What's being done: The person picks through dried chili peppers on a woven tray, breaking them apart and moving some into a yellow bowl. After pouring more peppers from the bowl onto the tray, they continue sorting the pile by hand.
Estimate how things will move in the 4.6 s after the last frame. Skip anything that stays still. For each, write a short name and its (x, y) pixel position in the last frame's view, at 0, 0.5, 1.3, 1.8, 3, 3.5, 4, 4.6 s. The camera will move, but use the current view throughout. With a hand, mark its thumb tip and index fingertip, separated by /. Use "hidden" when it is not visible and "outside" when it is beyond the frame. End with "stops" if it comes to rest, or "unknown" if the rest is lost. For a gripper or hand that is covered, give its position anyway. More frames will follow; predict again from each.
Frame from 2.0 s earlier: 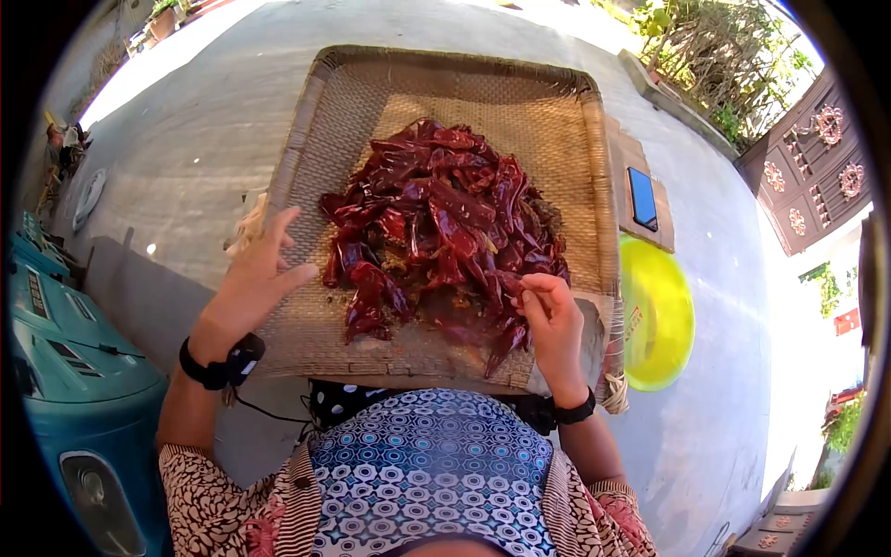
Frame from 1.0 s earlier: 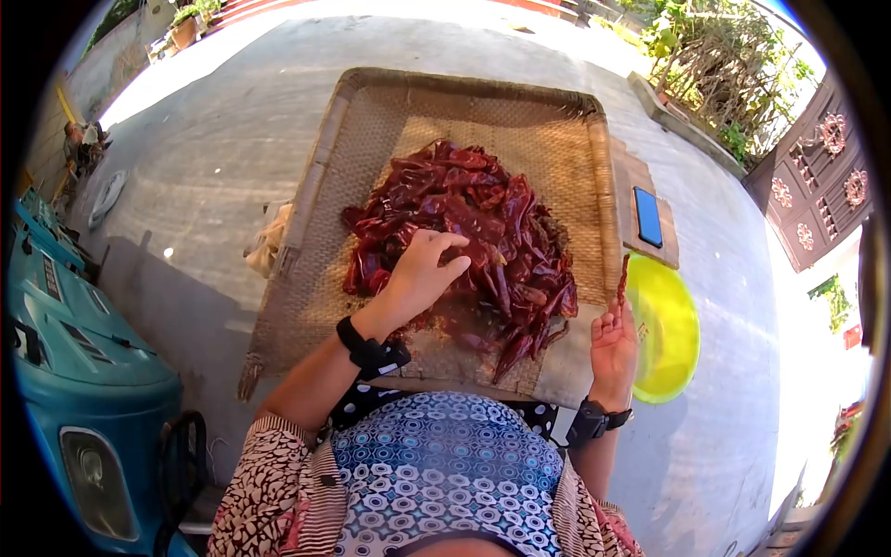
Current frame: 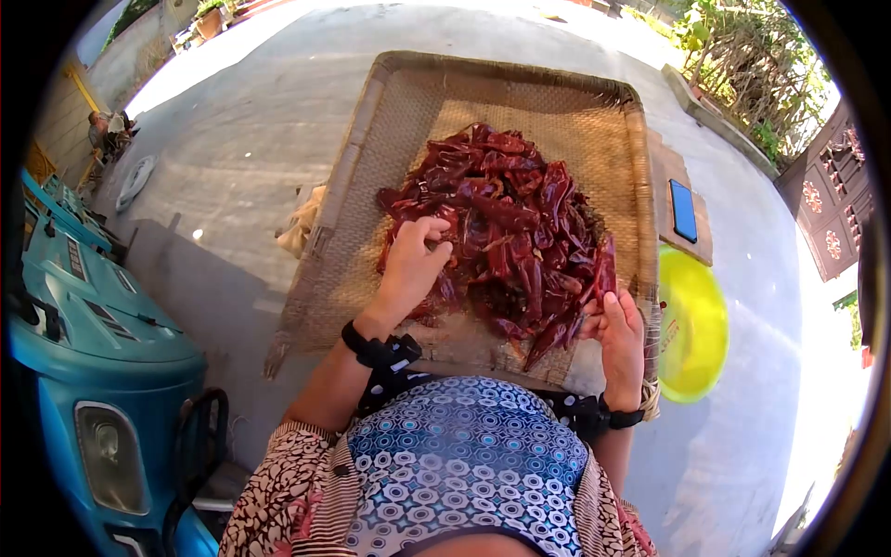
long dried red chili: (604, 272) (673, 302) (673, 302) (673, 302) (673, 302) (673, 302) (673, 302) hidden
broad dried red chili: hidden (408, 241) (546, 275) (690, 317) (690, 317) (690, 317) (690, 317) hidden
tapered dried red chili: hidden hidden hidden hidden (534, 323) (552, 309) (676, 340) hidden
large dark red chili: (504, 213) (504, 213) (504, 213) (504, 213) (504, 213) (504, 213) (517, 222) (523, 296)
left hand: (447, 248)/(442, 225) (398, 229)/(390, 219) (461, 277)/(460, 259) (424, 295)/(433, 279) (512, 329)/(527, 314) (515, 305)/(519, 280) (489, 235)/(502, 211) (483, 292)/(496, 262)
right hand: (612, 294)/(599, 295) (625, 299)/(614, 287) (565, 290)/(551, 292) (622, 297)/(607, 285) (560, 316)/(550, 311) (586, 311)/(573, 311) (634, 308)/(621, 295) (571, 315)/(564, 314)

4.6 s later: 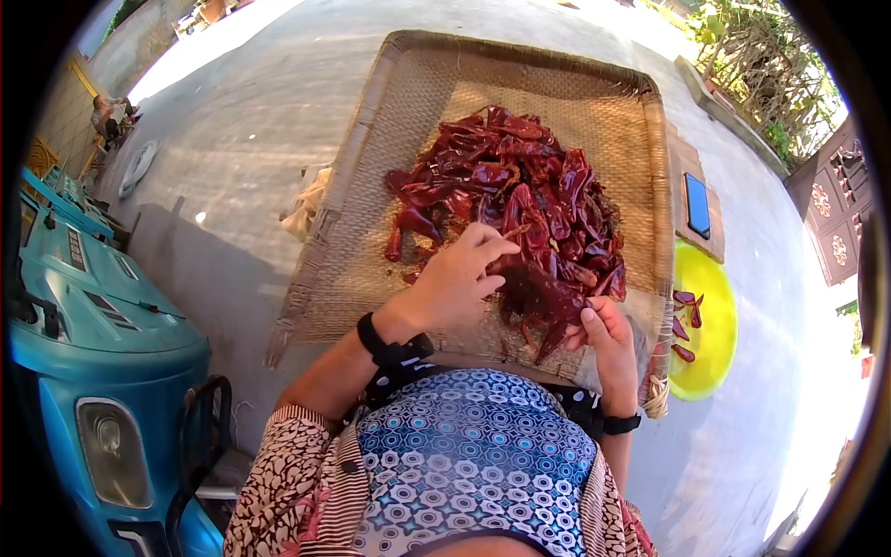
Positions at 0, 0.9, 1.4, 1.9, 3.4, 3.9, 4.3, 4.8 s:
smooth dried red chili: hidden (506, 288) (657, 286) hidden hidden hidden hidden hidden
left hand: (497, 282)/(511, 252) (485, 280)/(498, 265) (542, 342)/(557, 320) (542, 349)/(557, 344) (558, 310)/(561, 292) (518, 219)/(529, 198) (532, 294)/(531, 281) (492, 214)/(482, 190)
right hand: (587, 309)/(579, 308) (549, 319)/(549, 297) (666, 309)/(644, 300) (585, 330)/(582, 323) (616, 314)/(603, 313) (645, 316)/(635, 302) (566, 301)/(561, 291) (655, 297)/(643, 291)

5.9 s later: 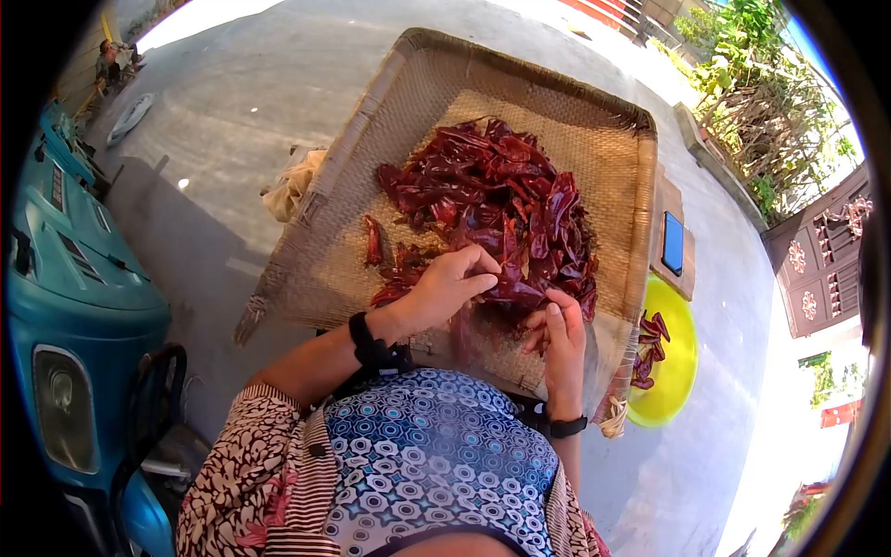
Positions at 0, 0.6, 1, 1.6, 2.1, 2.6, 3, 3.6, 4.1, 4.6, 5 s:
wide dried red chili: (515, 291) (525, 308) (526, 325) (526, 320) (647, 326) hidden hidden hidden hidden hidden hidden
long glossy red chili: hidden hidden hidden hidden (463, 328) (496, 334) (588, 324) hidden hidden hidden hidden
dark dried chili: hidden hidden hidden hidden hidden hidden hidden (523, 330) (648, 322) hidden hidden
pointed dried red chili: hidden hidden hidden hidden hidden hidden hidden hidden hidden (587, 304) (650, 316)
left hand: (493, 280)/(494, 275) (501, 293)/(507, 289) (505, 305)/(511, 305) (512, 307)/(511, 303) (450, 312)/(469, 303) (475, 323)/(478, 304) (505, 322)/(523, 296) (521, 316)/(522, 307) (517, 331)/(521, 320) (519, 335)/(525, 329) (537, 331)/(545, 319)
right hand: (551, 307)/(544, 294) (566, 306)/(553, 297) (545, 313)/(536, 309) (570, 322)/(550, 322) (648, 346)/(634, 332) (513, 351)/(512, 345) (601, 338)/(591, 334) (517, 350)/(519, 346) (643, 337)/(633, 327) (576, 326)/(583, 321) (659, 339)/(661, 337)

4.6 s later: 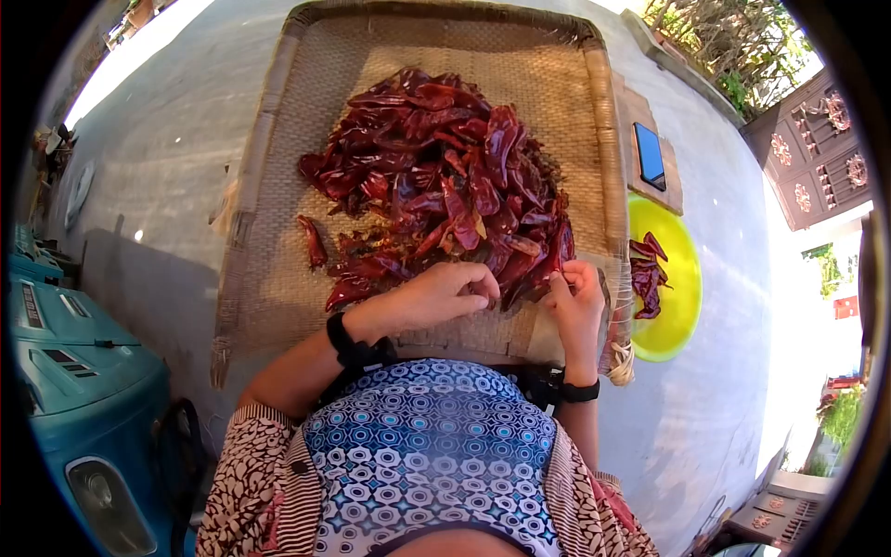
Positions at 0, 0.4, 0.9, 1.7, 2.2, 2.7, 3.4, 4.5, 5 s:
pointed dried red chili: (561, 248) (637, 252) hidden hidden hidden hidden hidden hidden hidden
wrinkled dried red chili: hidden (534, 278) (531, 274) (534, 273) (524, 271) (668, 260) hidden hidden hidden
flat dried red chili: hidden hidden hidden hidden hidden hidden (353, 264) (370, 245) (496, 239)
left hand: (487, 305)/(493, 296) (508, 294)/(515, 278) (505, 309)/(507, 284) (506, 298)/(502, 286) (501, 281)/(499, 277) (419, 214)/(418, 203) (351, 276)/(341, 258) (367, 253)/(366, 233) (398, 265)/(390, 249)
right hand: (554, 275)/(561, 267) (651, 278)/(654, 274) (551, 274)/(553, 263) (553, 290)/(561, 264) (537, 282)/(543, 262) (667, 268)/(680, 263) (570, 270)/(573, 258) (552, 266)/(557, 248) (508, 244)/(520, 234)

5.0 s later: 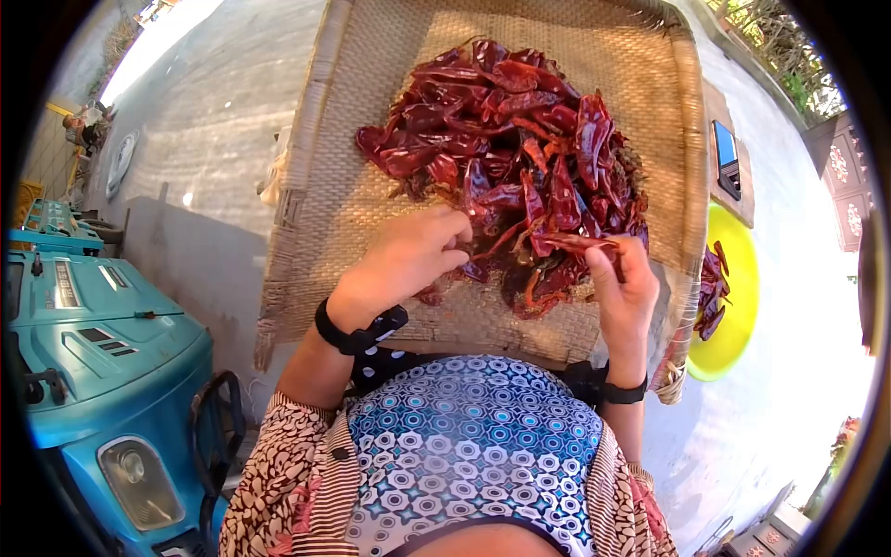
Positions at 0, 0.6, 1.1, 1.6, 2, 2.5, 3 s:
flat dried red chili: (574, 242) (660, 235) stops
plump dried red chili: hidden (431, 270) (550, 282) (641, 246) hidden hidden hidden
large glossy dried chili: (592, 136) (592, 136) (592, 136) (592, 136) (593, 133) (584, 217) (561, 251)
left hand: (466, 262)/(459, 243) (432, 286)/(440, 255) (531, 297)/(561, 260) (548, 267)/(572, 230) (580, 204)/(606, 166) (568, 221)/(571, 190) (549, 240)/(561, 213)
right hand: (588, 253)/(600, 241) (678, 255)/(694, 242) (623, 262)/(622, 257) (668, 258)/(656, 256) (708, 277)/(698, 260) (606, 247)/(608, 228) (584, 263)/(593, 242)

